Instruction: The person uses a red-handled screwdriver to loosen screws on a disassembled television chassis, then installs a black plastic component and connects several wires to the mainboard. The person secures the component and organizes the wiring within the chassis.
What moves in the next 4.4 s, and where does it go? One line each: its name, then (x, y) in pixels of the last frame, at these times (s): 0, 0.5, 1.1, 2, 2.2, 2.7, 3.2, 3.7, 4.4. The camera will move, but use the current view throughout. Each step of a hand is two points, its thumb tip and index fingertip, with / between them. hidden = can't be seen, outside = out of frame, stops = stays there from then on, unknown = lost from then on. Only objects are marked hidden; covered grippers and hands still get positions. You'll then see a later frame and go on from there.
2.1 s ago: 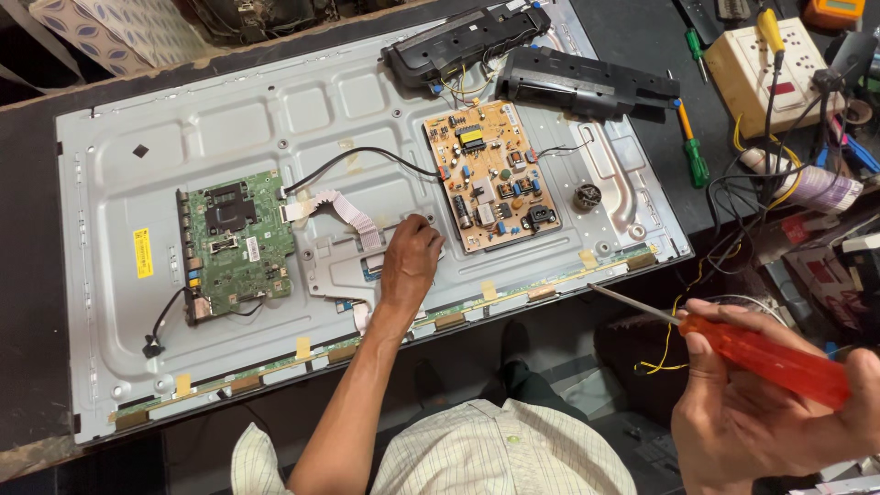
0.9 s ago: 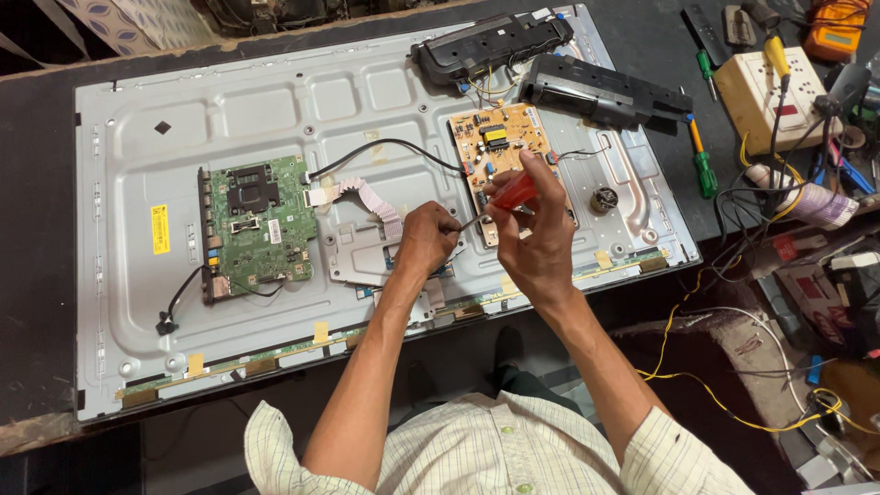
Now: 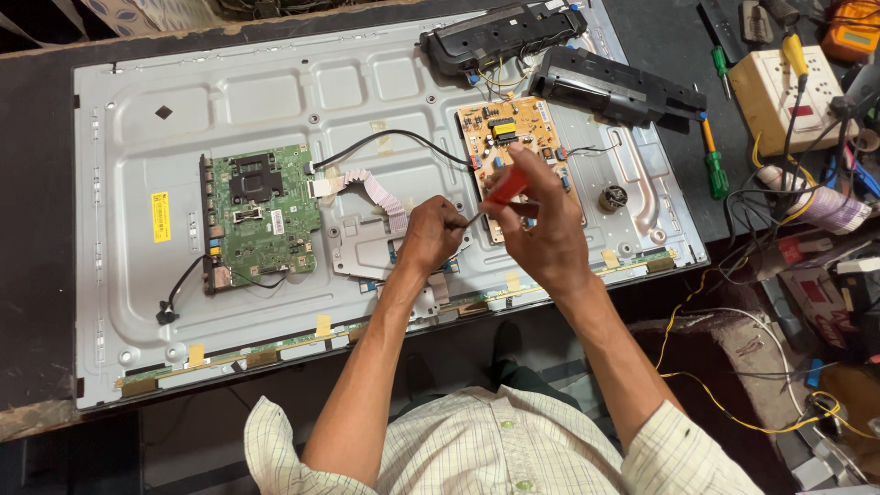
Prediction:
red-handled screwdriver: (500, 194) (493, 180) (481, 176) (473, 166) (469, 168) (467, 168) (469, 176) (466, 175) (462, 182)
left hand: (467, 222)/(478, 213) (463, 226)/(474, 205) (457, 243)/(463, 194) stops
right hand: (484, 202)/(512, 147) (487, 188)/(496, 124) (461, 185)/(481, 116) (466, 175)/(463, 105) (460, 182)/(464, 117) (454, 186)/(461, 118) (453, 192)/(469, 132) (450, 188)/(469, 120) (461, 182)/(450, 129)

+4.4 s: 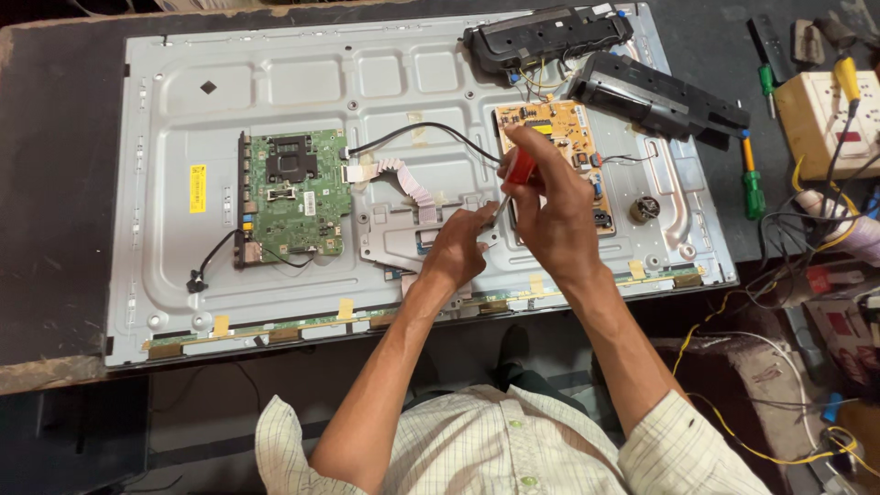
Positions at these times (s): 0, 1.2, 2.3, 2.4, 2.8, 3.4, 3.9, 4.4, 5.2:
red-handled screwdriver: (513, 177) (678, 183) (767, 108) (758, 110) stops
black speaker module with white label: (545, 37) (545, 37) (545, 37) (545, 37) (551, 33) (545, 10) outside (301, 266) (325, 340)
black speaker module: (659, 98) (659, 98) (659, 98) (663, 95) (655, 96) (653, 103) (705, 99) (599, 242) (605, 286)
yellow speaker wires with connector: (538, 84) (538, 84) (538, 84) (538, 84) (538, 84) (533, 81) (508, 47) (399, 312) (410, 321)
left hand: (487, 242)/(501, 195) (490, 247)/(501, 220) (583, 215)/(575, 194) (592, 175)/(585, 148) (643, 9)/outside outside outside (320, 315)/(305, 265) (338, 346)/(295, 344)
right hand: (507, 179)/(507, 123) (709, 156)/(794, 155) (814, 81)/(825, 65) (770, 79)/(801, 39) (674, 94)/(693, 19) (670, 92)/(683, 25) (725, 102)/outside (582, 294)/(608, 206) (590, 338)/(562, 268)

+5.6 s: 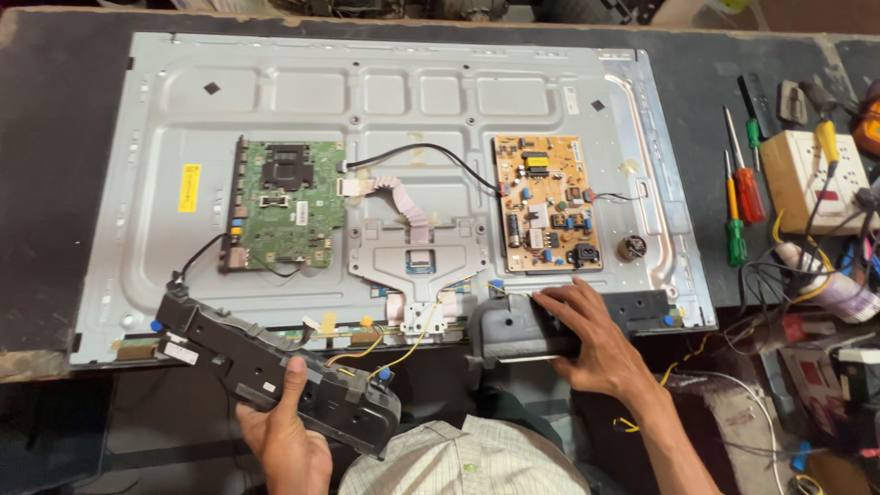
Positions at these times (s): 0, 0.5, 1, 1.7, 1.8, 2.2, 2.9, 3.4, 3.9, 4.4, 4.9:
black speaker module with white label: (279, 371) (287, 358) (283, 369) (315, 366) (313, 367) (314, 364) (308, 363) (302, 357) (297, 355) (294, 352) (279, 340)
black speaker module: (571, 320) (548, 321) (533, 337) (556, 307) (557, 305) (556, 301) (551, 296) (545, 297) (547, 297) (560, 295) (560, 295)
yellow speaker wires with connector: (360, 346) (361, 346) (358, 355) (382, 346) (383, 345) (387, 344) (382, 341) (371, 336) (361, 320) (349, 301) (332, 273)
left hand: (299, 365)/(264, 357) (313, 354)/(288, 350) (320, 376)/(308, 354) (338, 356)/(307, 343) (337, 357)/(306, 346) (337, 357)/(306, 353) (329, 355)/(295, 352) (318, 348)/(297, 346) (308, 339)/(288, 345) (294, 337)/(272, 339) (288, 331)/(265, 347)
right hand: (556, 365)/(537, 295) (545, 358)/(524, 291) (543, 371)/(515, 307) (555, 339)/(538, 278) (554, 337)/(538, 276) (554, 331)/(538, 269) (547, 329)/(528, 266) (549, 329)/(528, 265) (545, 332)/(556, 253) (464, 363)/(470, 297) (364, 385)/(351, 296)

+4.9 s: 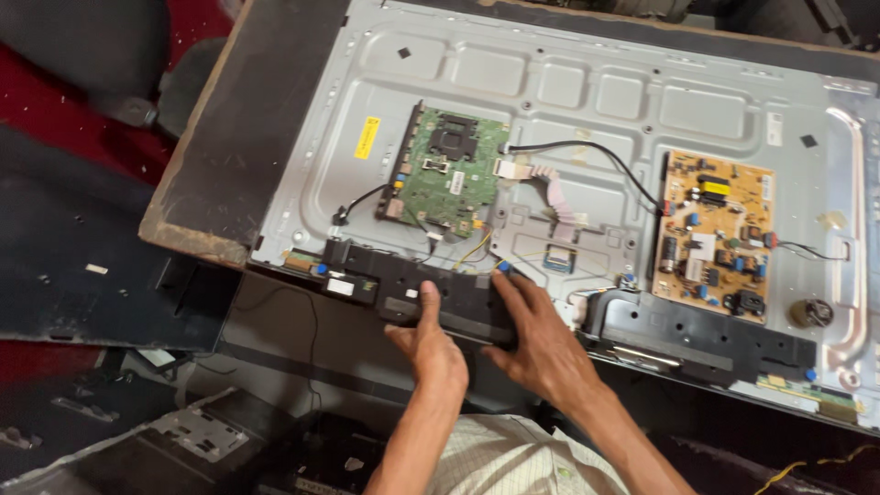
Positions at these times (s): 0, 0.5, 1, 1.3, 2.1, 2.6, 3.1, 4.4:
black speaker module with white label: (419, 292) (414, 274) (399, 267) (400, 264) (399, 259) (400, 260) (396, 257) (410, 257)
yellow speaker wires with connector: (474, 246) (469, 233) (464, 224) stops
left hand: (427, 287)/(399, 295) (416, 296)/(408, 298) (392, 295)/(395, 303) (391, 291)/(398, 296) (326, 272)/(323, 265) (325, 268)/(314, 255) (323, 260)/(313, 250) (331, 255)/(323, 246)
right hand: (487, 357)/(499, 271) (477, 323)/(485, 250) (459, 319)/(469, 250) (457, 314)/(468, 246) (456, 313)/(466, 244) (461, 316)/(471, 246) (459, 311)/(477, 240) (483, 318)/(495, 261)

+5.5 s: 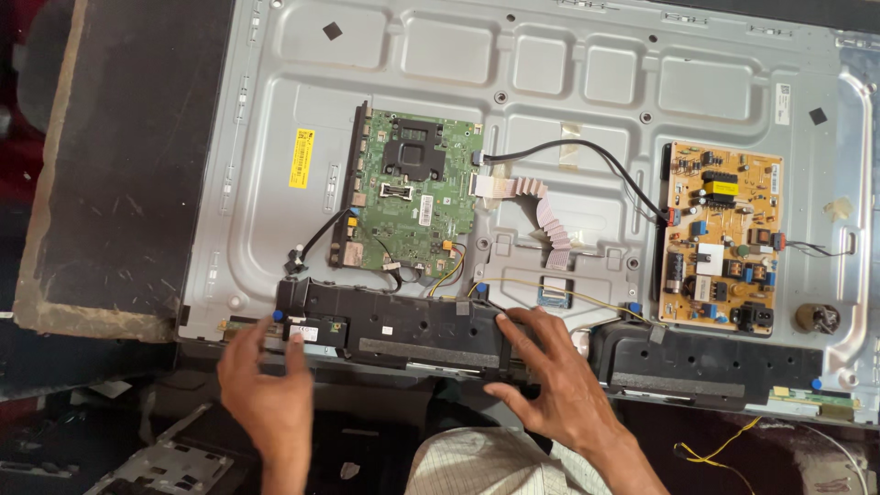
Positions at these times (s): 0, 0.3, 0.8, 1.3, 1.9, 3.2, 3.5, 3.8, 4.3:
black speaker module with white label: (395, 325) (390, 328) (401, 326) (398, 324) (403, 328) (411, 334) stops
left hand: (297, 337)/(271, 317) (445, 391)/(430, 315) (441, 386)/(429, 311) (440, 382)/(430, 310) (270, 315)/(261, 310) (411, 275)/(415, 257) (423, 267)/(431, 251) (423, 267)/(431, 252) (437, 260)/(442, 250)
right hand: (490, 389)/(499, 319) (495, 304)/(492, 287) (482, 299)/(484, 291) (483, 298)/(483, 291) (481, 298)/(485, 292) (459, 263)/(460, 254) stops

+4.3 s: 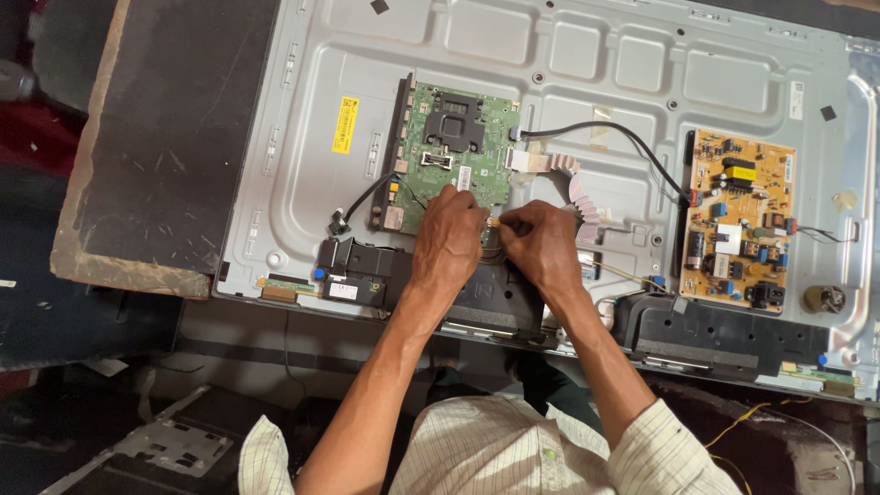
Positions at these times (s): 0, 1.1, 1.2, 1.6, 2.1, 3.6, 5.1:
black cable with button module: (362, 197) (362, 197) (362, 197) (362, 197) (368, 195) (447, 213) (421, 269)
left hand: (485, 215)/(490, 206) (484, 213)/(489, 207) (482, 213)/(489, 207) (485, 211)/(493, 207) (357, 205)/(354, 181) (434, 236)/(454, 213) (415, 238)/(412, 224)
right hand: (500, 225)/(501, 212) (499, 222)/(495, 211) (498, 223)/(495, 211) (497, 217)/(493, 211) (537, 239)/(537, 223) (454, 249)/(457, 228) (427, 254)/(435, 240)

